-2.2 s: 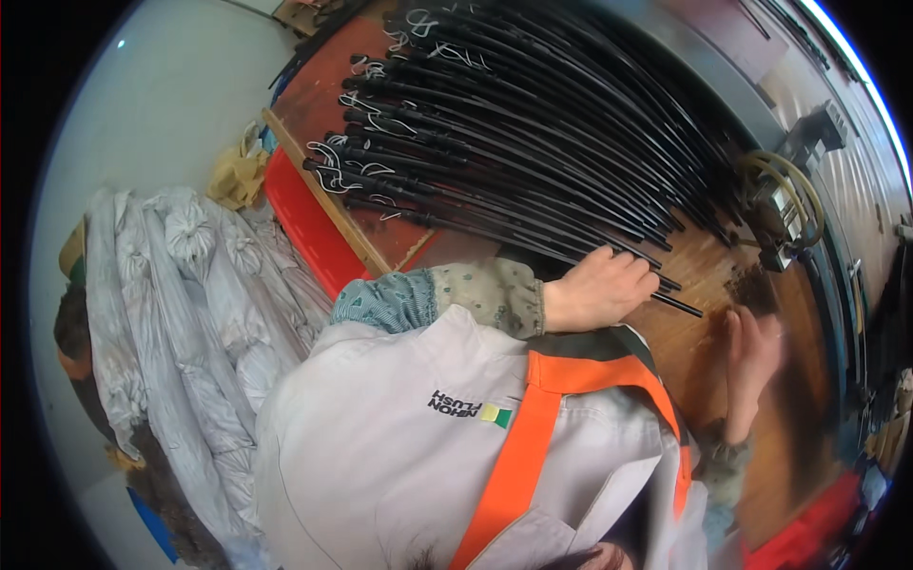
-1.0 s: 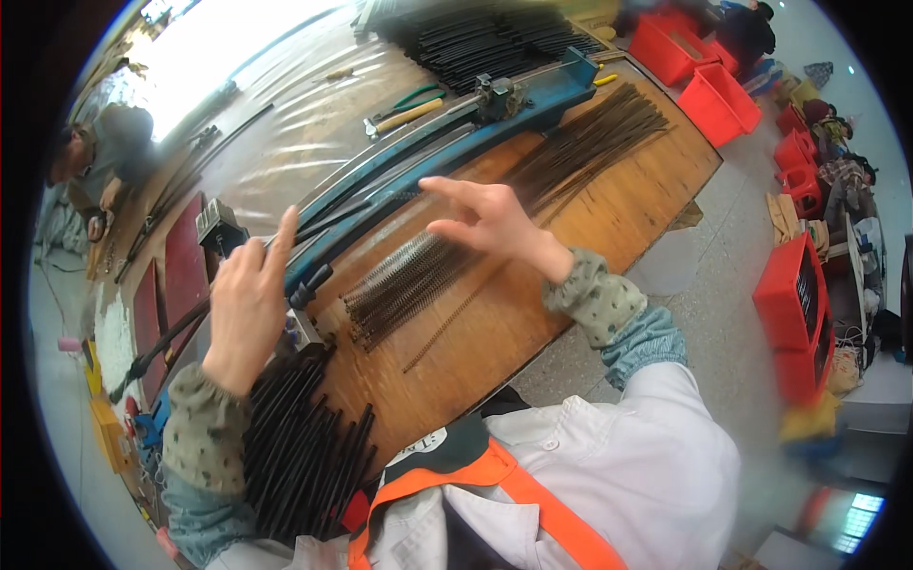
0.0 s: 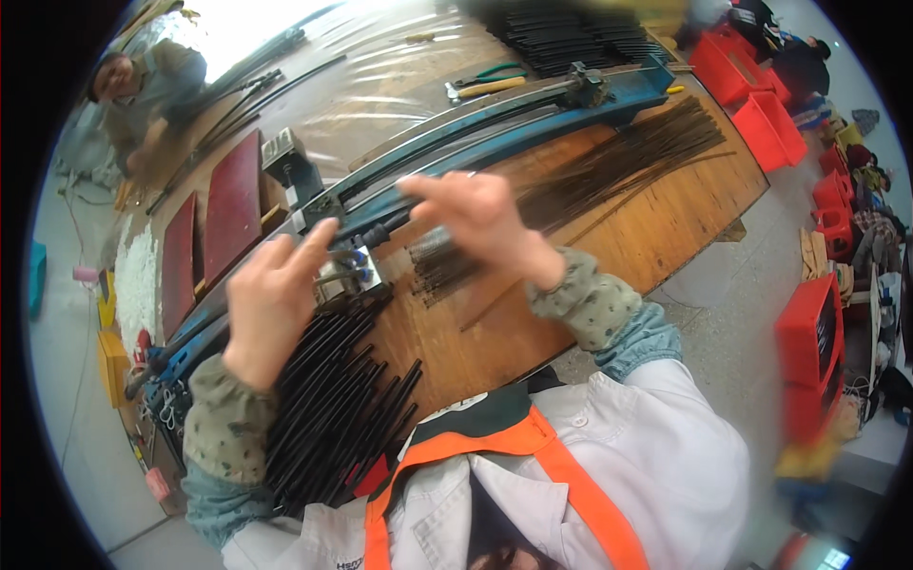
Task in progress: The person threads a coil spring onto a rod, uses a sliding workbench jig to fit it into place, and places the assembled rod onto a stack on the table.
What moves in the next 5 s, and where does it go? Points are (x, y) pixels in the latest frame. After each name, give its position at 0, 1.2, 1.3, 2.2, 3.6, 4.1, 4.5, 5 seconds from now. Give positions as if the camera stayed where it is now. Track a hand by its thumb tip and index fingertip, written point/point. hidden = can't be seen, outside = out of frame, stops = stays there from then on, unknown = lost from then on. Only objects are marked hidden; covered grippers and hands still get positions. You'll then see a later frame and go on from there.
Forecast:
black rod with cord loop: (271, 282) (168, 377) (182, 344) (236, 280) hidden hidden hidden hidden
black rod with cord loop: hidden hidden hidden hidden (358, 489) (351, 444) (329, 337) (270, 233)
long coil spring: (492, 192) (259, 169) (328, 172) (416, 148) hidden hidden hidden hidden
long coil spring: hidden hidden hidden hidden hidden (538, 257) (566, 222) (515, 159)
left hand: (315, 259)/(330, 220) (181, 324)/(174, 317) (212, 301)/(208, 289) (287, 246)/(278, 253) (410, 445)/(397, 450) (419, 379)/(413, 377) (380, 323)/(391, 296) (292, 221)/(338, 167)
right hand: (417, 212)/(402, 180) (390, 147)/(394, 143) (465, 121)/(467, 117) (447, 168)/(425, 148) (458, 313)/(457, 309) (457, 326)/(463, 316) (472, 271)/(453, 239) (501, 173)/(501, 168)

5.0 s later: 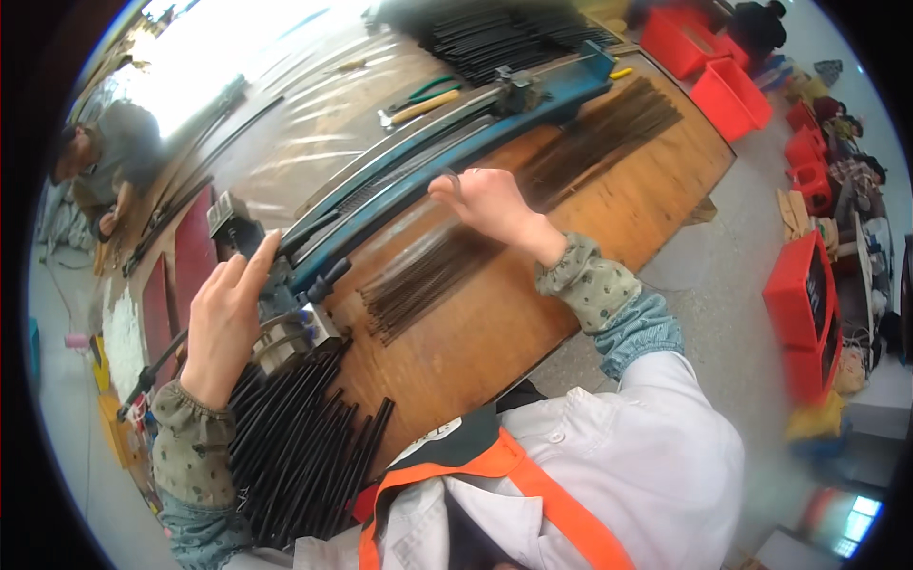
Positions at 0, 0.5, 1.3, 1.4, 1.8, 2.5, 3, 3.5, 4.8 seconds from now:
black rod with cord loop: (221, 299) (199, 345) (218, 364) (219, 359) (216, 365) (146, 445) (163, 441) (201, 336) (222, 307)
long coil spring: (456, 178) (405, 194) (445, 245) (448, 261) (420, 246) (149, 221) (211, 254) (358, 178) hidden
left hand: (241, 283)/(271, 227) (225, 323)/(220, 303) (231, 359)/(245, 313) (241, 356)/(257, 313) (234, 352)/(236, 329) (146, 423)/(136, 412) (168, 404)/(160, 396) (250, 288)/(243, 293) (244, 281)/(242, 286)
right hand: (443, 195)/(444, 189) (406, 225)/(402, 207) (378, 259)/(351, 256) (346, 278)/(327, 265) (355, 275)/(345, 249) (239, 264)/(242, 259) (326, 190)/(328, 189) (448, 122)/(453, 120) (363, 259)/(358, 243)

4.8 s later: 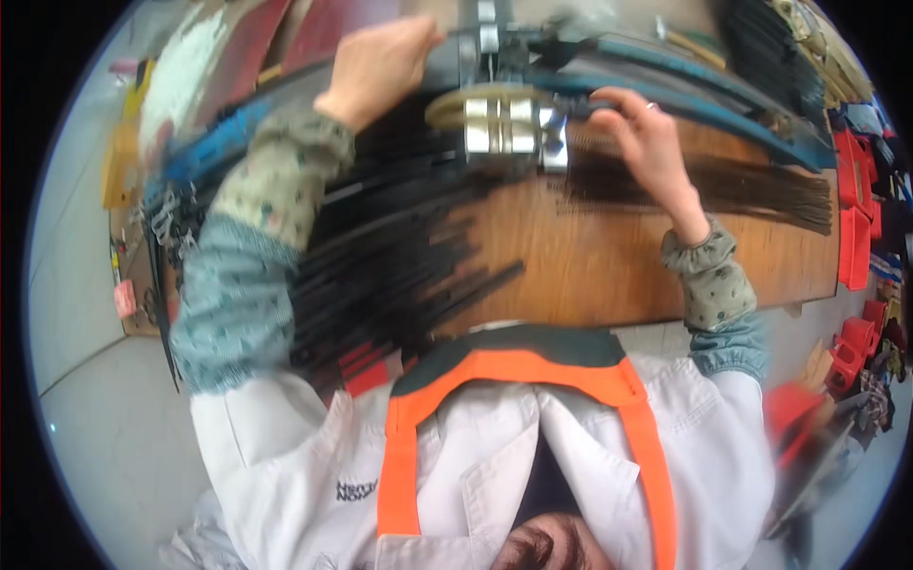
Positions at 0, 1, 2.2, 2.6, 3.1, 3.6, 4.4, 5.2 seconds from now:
black rod with cord loop: hidden (383, 364) (502, 35) (450, 75) (223, 63) (183, 164) (326, 65) (337, 67)
long coil spring: hidden (690, 224) (731, 145) (708, 168) outside outside (649, 50) (575, 42)
metal jig slider block: (559, 50) (559, 50) (559, 50) (559, 50) (559, 50) (559, 50) (776, 122) (620, 61)
left hand: (434, 39)/(425, 43) (518, 294)/(512, 285) (565, 61)/(605, 47) (521, 94)/(583, 71) (252, 28)/outside (193, 142)/(185, 112) (440, 46)/(422, 43) (436, 46)/(416, 53)
right hand: (595, 118)/(599, 100) (586, 237)/(581, 231) (722, 120)/(742, 105) (639, 133)/(650, 101) (639, 81)/(635, 73) (450, 7)/(440, 6) (717, 85)/(717, 82) (648, 118)/(644, 95)

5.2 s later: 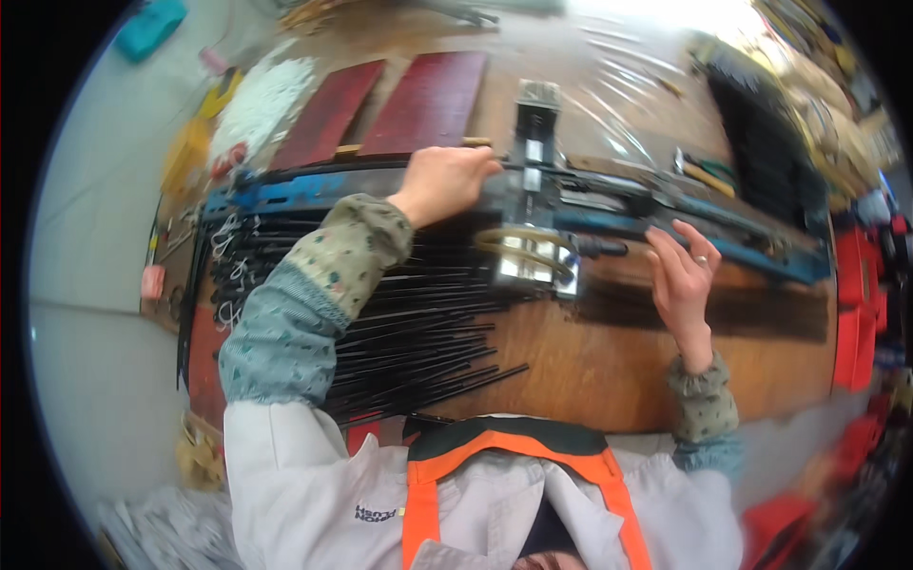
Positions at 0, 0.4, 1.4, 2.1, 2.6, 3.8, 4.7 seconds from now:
black rod with cord loop: (414, 164) (428, 162) (354, 91) hidden hidden hidden hidden
black rod with cord loop: hidden hidden (366, 242) (459, 317) (487, 305) (653, 229) (492, 194)
long coil spring: hidden hidden hidden (705, 347) (722, 343) (755, 321) (709, 303)
metal jig slider block: (645, 197) (776, 246) stops
left hand: (496, 168)/(479, 169) (499, 169)/(481, 170) (437, 247)/(430, 241) (502, 335)/(519, 321) (535, 335)/(563, 316) (664, 261)/(686, 251) (531, 214)/(574, 198)
right hand: (656, 255)/(655, 235) (621, 266)/(619, 249) (608, 312)/(604, 299) (606, 348)/(602, 319) (625, 348)/(633, 318) (728, 288)/(747, 272) (652, 268)/(670, 236)

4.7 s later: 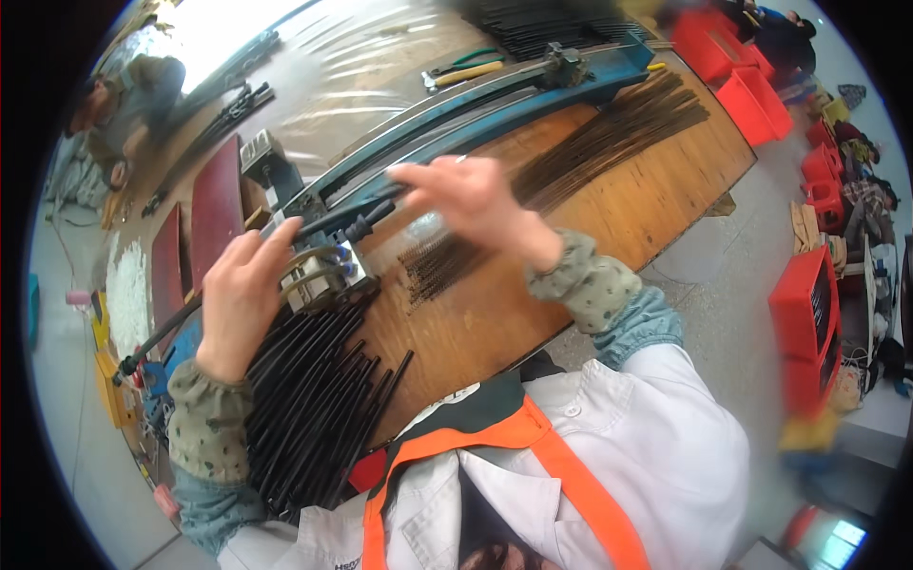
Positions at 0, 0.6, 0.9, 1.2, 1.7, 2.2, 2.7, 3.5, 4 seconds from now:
black rod with cord loop: (250, 268) (162, 309) (179, 340) (206, 320) (248, 263) (248, 271) (255, 266) (184, 195) (184, 195)
black rod with cord loop: hidden hidden hidden hidden hidden hidden hidden (241, 365) (287, 397)
long coil spring: (492, 178) (232, 80) (185, 141) (310, 171) (389, 138) (359, 165) hidden hidden hidden
metal jig slider block: (565, 68) (565, 68) (565, 68) (565, 68) (552, 71) (443, 119) (559, 69) stops
left hand: (282, 255)/(293, 218) (148, 315)/(142, 305) (164, 345)/(160, 337) (203, 313)/(199, 301) (275, 233)/(268, 240) (270, 233)/(265, 242) (271, 234)/(264, 242) (272, 340)/(261, 332) (343, 360)/(342, 335)
right hand: (410, 200)/(397, 164) (275, 199)/(275, 194) (279, 229)/(285, 221) (444, 101)/(441, 98) (487, 89)/(484, 88) (446, 175)/(430, 164) (411, 218)/(401, 209) (441, 270)/(431, 259) (423, 305)/(415, 293)

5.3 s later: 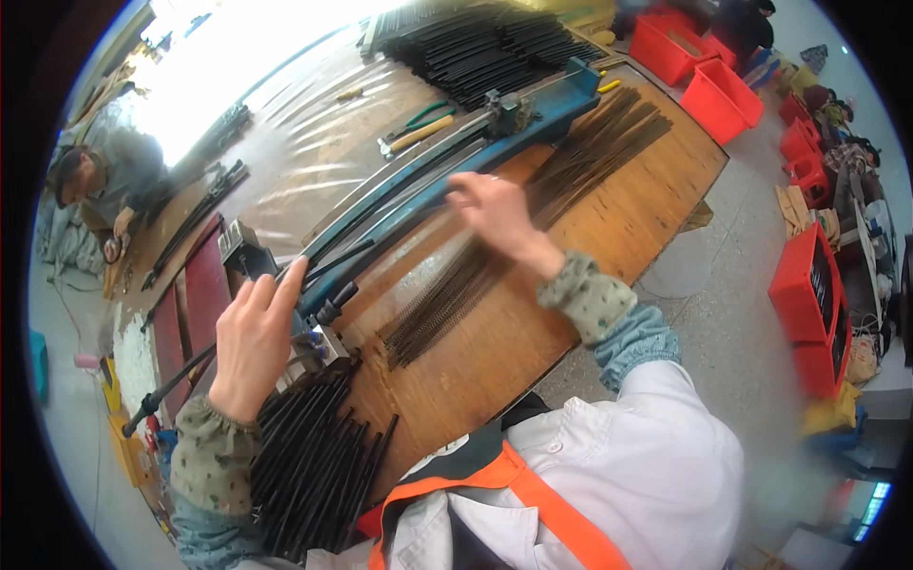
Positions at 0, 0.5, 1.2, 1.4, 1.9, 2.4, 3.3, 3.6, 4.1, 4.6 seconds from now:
black rod with cord loop: (245, 328) (226, 365) (147, 438) (170, 457) (186, 446) (210, 364) (220, 353) (212, 359) (165, 373) hidden
long coil spring: (464, 192) (405, 230) (197, 195) (146, 258) (264, 272) (359, 204) hidden hidden hidden hidden
metal jig slider block: (506, 113) (506, 113) (506, 113) (506, 113) (506, 113) (488, 122) (258, 294) stops
black jig lever handle: (340, 301) (340, 301) (340, 301) (340, 301) (340, 301) (340, 301) (348, 294) (370, 273) stops
left hand: (285, 303)/(299, 258) (247, 344)/(257, 301) (142, 421)/(129, 408) (168, 447)/(155, 434) (198, 403)/(191, 389) (264, 307)/(259, 308) (260, 306)/(258, 311) (269, 295)/(264, 300) (249, 394)/(240, 398) (269, 414)/(256, 411)
right hand: (443, 209)/(437, 171) (406, 240)/(388, 218) (238, 283)/(241, 279) (244, 288)/(245, 282) (384, 179)/(384, 174) (451, 142)/(450, 138) (378, 281)/(361, 271) (381, 283)/(373, 266) (415, 331)/(408, 320) (407, 335)/(413, 328)

